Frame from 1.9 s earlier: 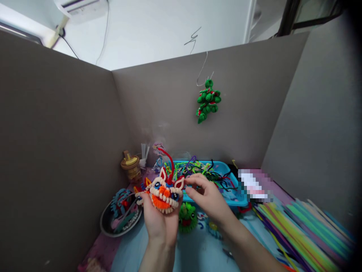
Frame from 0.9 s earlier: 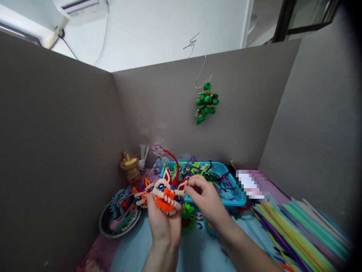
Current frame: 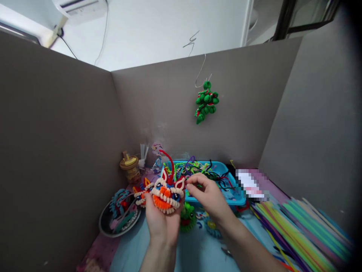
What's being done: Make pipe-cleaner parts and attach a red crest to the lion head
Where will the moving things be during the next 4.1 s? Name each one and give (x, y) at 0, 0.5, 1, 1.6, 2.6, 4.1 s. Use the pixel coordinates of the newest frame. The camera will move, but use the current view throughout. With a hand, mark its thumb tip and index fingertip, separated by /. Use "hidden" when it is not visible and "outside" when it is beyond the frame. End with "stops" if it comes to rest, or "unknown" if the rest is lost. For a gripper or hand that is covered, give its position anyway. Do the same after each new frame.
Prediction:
cream and orange pipe-cleaner lion head with red stem: (166, 196) (167, 198) (170, 196) (189, 201) (187, 186) (181, 196)
left hand: (150, 190)/(161, 177) (148, 192)/(159, 176) (147, 191)/(163, 176) (170, 191)/(186, 186) (184, 196)/(174, 178) (180, 187)/(181, 181)
right hand: (187, 184)/(186, 186) (185, 187)/(189, 194) (191, 179)/(188, 174) (188, 182)/(190, 191) (202, 171)/(197, 169) (197, 182)/(194, 183)

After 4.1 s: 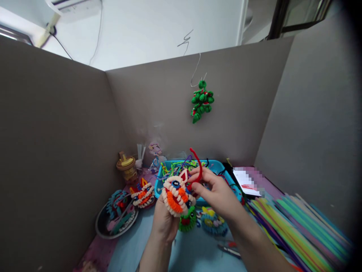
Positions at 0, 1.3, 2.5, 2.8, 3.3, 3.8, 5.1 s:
cream and orange pipe-cleaner lion head with red stem: (177, 196) (167, 193) (163, 193) (165, 194) (165, 192) (167, 192) (168, 194)
left hand: (176, 187)/(177, 181) (167, 191)/(164, 180) (162, 189)/(159, 183) (162, 190)/(162, 179) (161, 190)/(160, 178) (166, 190)/(163, 177) (165, 188)/(164, 182)
right hand: (193, 181)/(189, 183) (196, 180)/(192, 176) (187, 185)/(184, 183) (185, 185)/(185, 189) (187, 183)/(186, 186) (186, 183)/(186, 185) (201, 171)/(196, 173)

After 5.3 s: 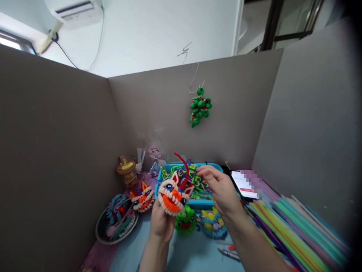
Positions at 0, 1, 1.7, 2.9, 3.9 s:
cream and orange pipe-cleaner lion head with red stem: (172, 196) (162, 169) (195, 147) (173, 177) (171, 192)
left hand: (174, 195)/(172, 187) (163, 194)/(157, 185) (144, 190)/(142, 183) (152, 193)/(165, 186) (148, 195)/(163, 183)
right hand: (203, 168)/(198, 176) (158, 118)/(155, 120) (191, 106)/(187, 107) (174, 126)/(168, 127) (202, 177)/(199, 176)

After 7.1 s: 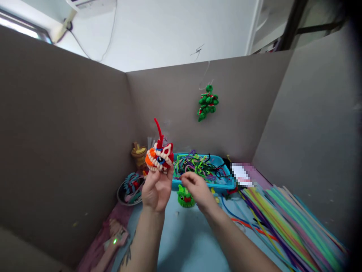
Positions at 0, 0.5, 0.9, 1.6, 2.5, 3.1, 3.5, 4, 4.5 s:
cream and orange pipe-cleaner lion head with red stem: (159, 158) (115, 205) (108, 228) (150, 205) (153, 210) (155, 219) stops
pink hot glue gun: (115, 243) hidden hidden (195, 208) (215, 195) (197, 227) (197, 226) (198, 226) (196, 228)
left hand: (158, 169)/(155, 157) (92, 222)/(103, 201) (86, 248)/(91, 223) (154, 224)/(143, 206) (158, 215)/(154, 205) (172, 222)/(165, 215) stops

